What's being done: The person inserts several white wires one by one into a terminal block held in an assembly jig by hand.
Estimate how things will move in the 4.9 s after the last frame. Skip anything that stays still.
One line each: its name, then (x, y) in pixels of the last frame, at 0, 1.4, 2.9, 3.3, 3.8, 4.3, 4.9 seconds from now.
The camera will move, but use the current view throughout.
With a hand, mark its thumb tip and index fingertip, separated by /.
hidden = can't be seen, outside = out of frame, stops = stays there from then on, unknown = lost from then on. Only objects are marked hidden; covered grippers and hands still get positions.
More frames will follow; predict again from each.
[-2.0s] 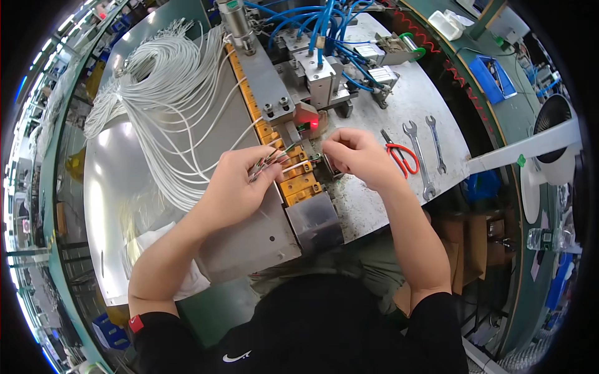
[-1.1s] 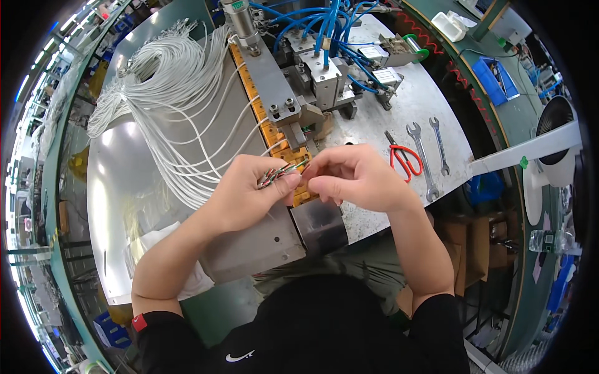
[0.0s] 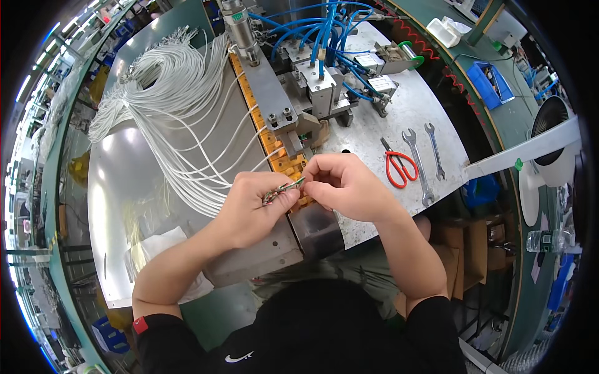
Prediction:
white wire: (290, 186) (290, 175) (290, 189) (297, 200) (297, 174) (271, 156) (271, 156)
left hand: (297, 201)/(296, 197) (286, 184)/(291, 178) (298, 195)/(300, 192) (297, 205)/(296, 199) (280, 183)/(279, 175) (282, 179)/(289, 170) (292, 185)/(290, 189)
right hand: (305, 190)/(307, 189) (301, 174)/(302, 174) (308, 184)/(306, 186) (318, 186)/(320, 192) (313, 163)/(315, 170) (306, 175)/(307, 177) (310, 178)/(310, 178)

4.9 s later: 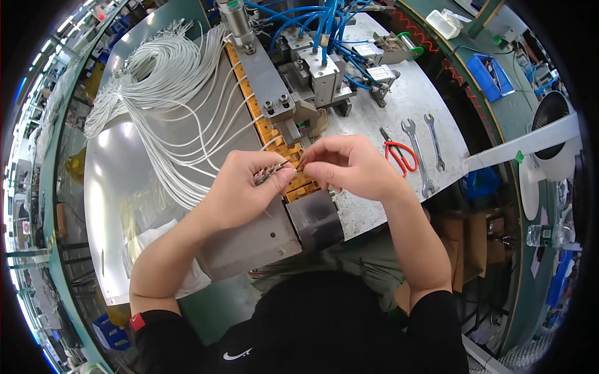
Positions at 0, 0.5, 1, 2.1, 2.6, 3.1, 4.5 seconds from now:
white wire: (282, 165) (287, 175) (287, 176) (295, 163) hidden hidden hidden
white wire: hidden hidden hidden hidden (278, 159) (286, 163) (287, 173)
left hand: (291, 174)/(289, 177) (296, 177)/(294, 173) (294, 182)/(293, 183) (281, 165)/(287, 152) (284, 162)/(289, 158) (291, 163)/(289, 151) (295, 178)/(292, 179)
right hand: (310, 166)/(310, 166) (303, 171)/(302, 172) (307, 177)/(307, 181) (324, 141)/(325, 150) (294, 168)/(295, 170) (313, 156)/(312, 159) (304, 171)/(304, 171)

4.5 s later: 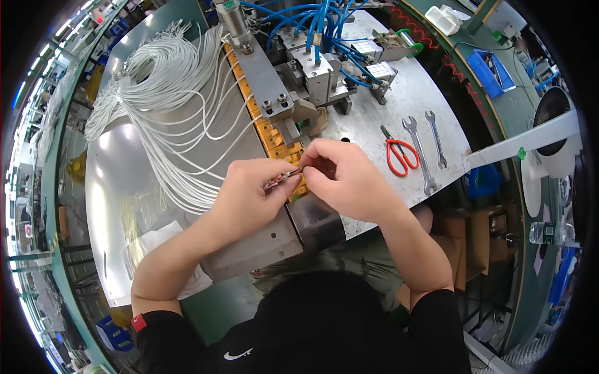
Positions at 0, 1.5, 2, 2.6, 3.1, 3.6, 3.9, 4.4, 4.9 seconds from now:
white wire: (288, 175) (299, 170) (291, 171) (290, 177) (300, 182) (301, 160) (299, 164) (267, 146) (267, 146)
left hand: (296, 179)/(293, 181) (284, 179)/(284, 172) (295, 183)/(294, 182) (294, 182)/(292, 183) (292, 187)/(293, 181) (278, 174)/(280, 167) (282, 170)/(287, 161) (286, 158)/(286, 151) (295, 178)/(292, 177)
right hand: (305, 172)/(305, 172) (315, 156)/(317, 154) (311, 177)/(309, 176) (307, 176)/(307, 179) (318, 172)/(323, 179) (312, 155)/(318, 164) (320, 146)/(322, 155) (308, 155)/(307, 156) (311, 173)/(309, 173)

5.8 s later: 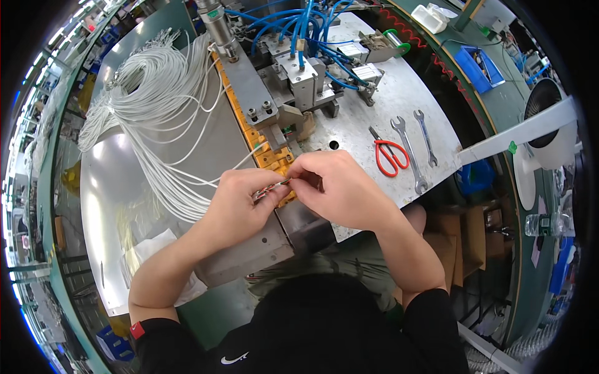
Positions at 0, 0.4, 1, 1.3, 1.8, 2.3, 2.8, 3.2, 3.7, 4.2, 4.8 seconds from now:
white wire: (276, 185) (276, 189) (283, 175) (279, 176) (287, 178) (286, 167) (270, 159) (254, 152) stops
white wire: hidden hidden hidden hidden hidden hidden (275, 167) (273, 172) (274, 181) (275, 185) (285, 170)
left hand: (282, 191)/(283, 185) (285, 196)/(283, 195) (280, 178)/(276, 172) (284, 186)/(281, 183) (280, 186)/(279, 181) (267, 181)/(268, 174) (267, 169)/(274, 165) (279, 173)/(284, 172) (287, 185)/(287, 190) (285, 192)/(284, 190) (271, 177)/(270, 172)
right hand: (295, 182)/(295, 180) (293, 186)/(297, 188) (302, 165)/(303, 171) (294, 176)/(296, 179) (308, 171)/(312, 180) (300, 157)/(304, 165) (288, 157)/(290, 156) (293, 167)/(292, 169) (295, 179)/(294, 179) (296, 178)/(294, 182) (305, 160)/(308, 170)

